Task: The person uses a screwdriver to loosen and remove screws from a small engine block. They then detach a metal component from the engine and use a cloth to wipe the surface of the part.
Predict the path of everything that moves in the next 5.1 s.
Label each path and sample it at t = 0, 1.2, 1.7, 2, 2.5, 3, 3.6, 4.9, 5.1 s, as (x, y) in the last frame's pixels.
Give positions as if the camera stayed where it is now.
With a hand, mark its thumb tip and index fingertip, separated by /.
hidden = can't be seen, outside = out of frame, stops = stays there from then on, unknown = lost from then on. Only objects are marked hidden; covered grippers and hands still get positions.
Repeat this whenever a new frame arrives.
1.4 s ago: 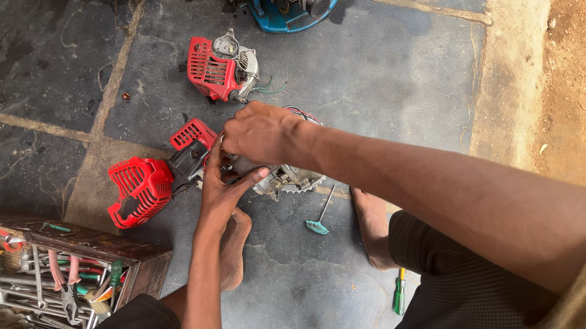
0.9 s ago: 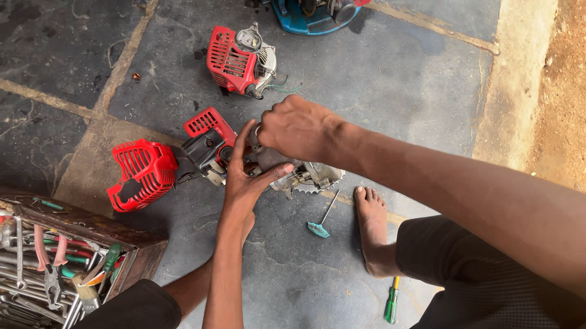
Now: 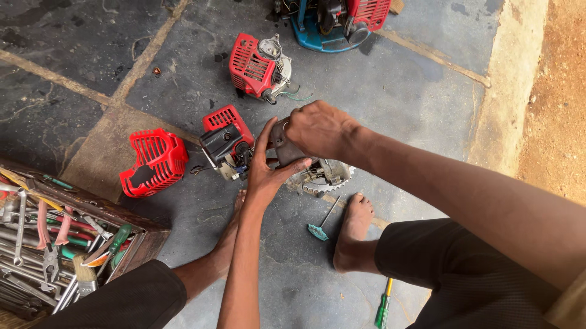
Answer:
right hand: (303, 139)/(309, 134) (293, 144)/(281, 139) (305, 137)/(291, 130) (305, 145)/(263, 143) (298, 144)/(293, 137) (299, 144)/(291, 138) (298, 140)/(294, 137) (312, 131)/(298, 128) (312, 130)/(312, 129)

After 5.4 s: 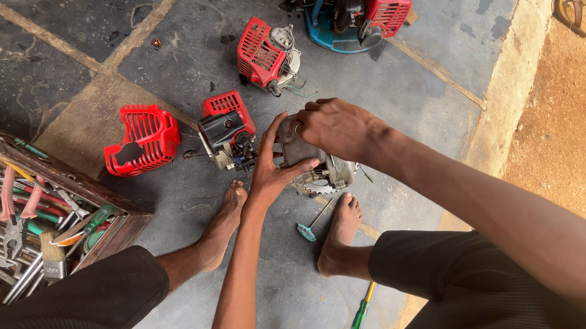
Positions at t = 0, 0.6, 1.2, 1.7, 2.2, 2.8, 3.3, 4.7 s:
left hand: (317, 166)/(285, 113) (317, 164)/(285, 114) (318, 163)/(285, 113) (316, 162)/(283, 112) (316, 163)/(283, 112) (295, 137)/(283, 133) (288, 142)/(287, 129) (282, 140)/(287, 127)
right hand: (329, 133)/(321, 133) (319, 130)/(307, 126) (310, 132)/(321, 134) (317, 142)/(324, 137) (319, 133)/(310, 122) (324, 130)/(303, 121) (314, 139)/(315, 130) (311, 140)/(312, 128)

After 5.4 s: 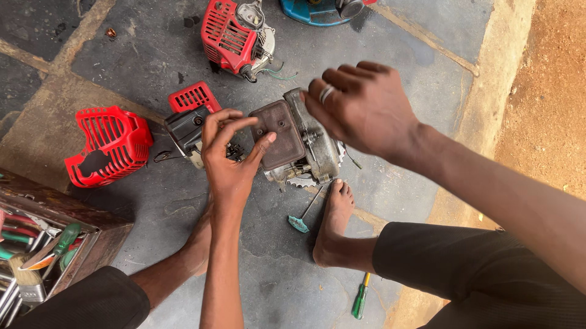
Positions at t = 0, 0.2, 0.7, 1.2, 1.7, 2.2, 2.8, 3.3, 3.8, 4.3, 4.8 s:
teal T-handle screwdriver: (299, 223) (299, 223) (296, 222) (294, 240) (256, 99) (251, 108) (245, 118) (246, 121) (247, 124) (248, 144) (236, 138)
small metal engine block with brown muffler: (295, 141) (291, 138) (297, 140) (292, 145) (289, 159) (289, 160) (282, 163) (277, 169) (283, 167) (282, 171) (270, 173)
left hand: (273, 139)/(257, 125) (262, 130)/(257, 127) (270, 132)/(262, 129) (266, 136)/(261, 131) (261, 150)/(264, 127) (262, 127)/(262, 120) (263, 132)/(262, 123) (265, 142)/(256, 122) (253, 131)/(252, 129) (248, 145)/(255, 130) (254, 133)/(246, 134)
right hand: (310, 99)/(331, 105) (309, 208)/(303, 200) (300, 233)/(290, 215) (302, 253)/(294, 240) (261, 118)/(237, 79) (264, 120)/(219, 91) (252, 136)/(222, 102) (254, 136)/(222, 100) (279, 112)/(268, 95) (275, 137)/(230, 113) (261, 130)/(248, 110)

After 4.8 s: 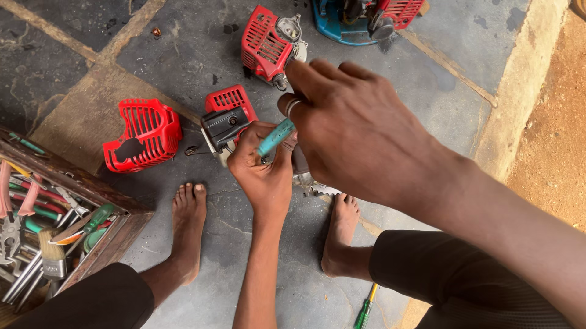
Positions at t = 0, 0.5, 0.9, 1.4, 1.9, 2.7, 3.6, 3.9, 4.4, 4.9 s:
teal T-handle screwdriver: (277, 137) (288, 128) (305, 134) (303, 140) (306, 150) hidden (274, 123) (277, 120) hidden hidden
small metal engine block with brown muffler: (304, 174) (315, 180) (326, 166) (328, 172) (322, 172) (312, 171) stops
left hand: (293, 134)/(287, 134) (294, 146)/(300, 132) (301, 131)/(303, 119) (305, 133)/(307, 121) (294, 133)/(298, 123) (288, 136)/(288, 135) (287, 138)/(287, 138) (288, 137)/(289, 135) (290, 135)/(292, 135) (292, 136)/(290, 140)
right hand: (311, 131)/(301, 112) (330, 154)/(303, 143) (338, 120)/(333, 114) (346, 129)/(331, 133) (331, 135)/(318, 125) (315, 125)/(321, 123) (317, 127)/(308, 117) (305, 136)/(287, 131) (314, 135)/(290, 124) (313, 133)/(295, 127)

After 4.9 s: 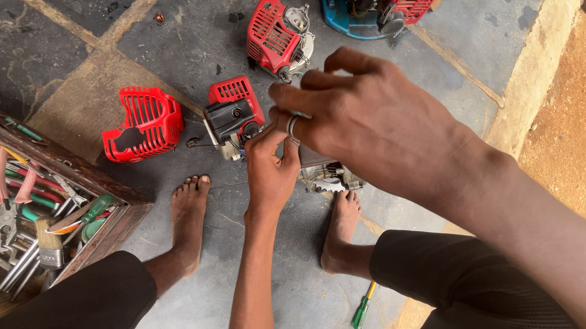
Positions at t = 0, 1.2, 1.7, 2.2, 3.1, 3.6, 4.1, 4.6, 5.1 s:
teal T-handle screwdriver: hidden (273, 108) (276, 110) (280, 106) (282, 129) (301, 125) (278, 110) (283, 113) (271, 111)
small metal engine block with brown muffler: (319, 167) (313, 171) (316, 170) (315, 169) (316, 166) (317, 169) (316, 170) (315, 173) (316, 184)
left hand: (296, 130)/(294, 134) (295, 134)/(299, 128) (296, 136)/(296, 137) (297, 132)/(299, 134) (299, 138)/(302, 129) (300, 128)/(301, 129) (293, 136)/(297, 132) (289, 142)/(289, 141) (306, 140)/(296, 139)
right hand: (322, 127)/(304, 120) (325, 119)/(314, 106) (317, 123)/(326, 119) (324, 119)/(322, 111) (329, 112)/(327, 105) (328, 133)/(279, 80) (312, 127)/(290, 115) (308, 127)/(276, 104) (316, 131)/(318, 120)

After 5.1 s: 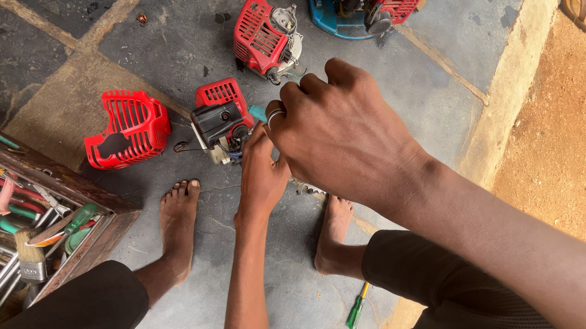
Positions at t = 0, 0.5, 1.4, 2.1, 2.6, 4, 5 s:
teal T-handle screwdriver: (259, 113) (280, 106) (270, 134) (290, 65) (297, 102) (256, 155) (267, 153)
small metal engine block with brown muffler: (307, 186) (312, 185) (322, 173) (308, 149) (319, 156) (310, 170) (330, 119)
left hand: (296, 141)/(286, 140) (323, 163)/(299, 119) (327, 169)/(305, 130) (332, 152)/(277, 115) (343, 171)/(300, 115) (342, 174)/(309, 127) (202, 197)/(199, 178)
right hand: (306, 134)/(307, 123) (279, 128)/(262, 86) (264, 163)/(282, 104) (277, 85)/(306, 74) (307, 122)/(316, 107) (298, 165)/(251, 143) (251, 175)/(243, 179)

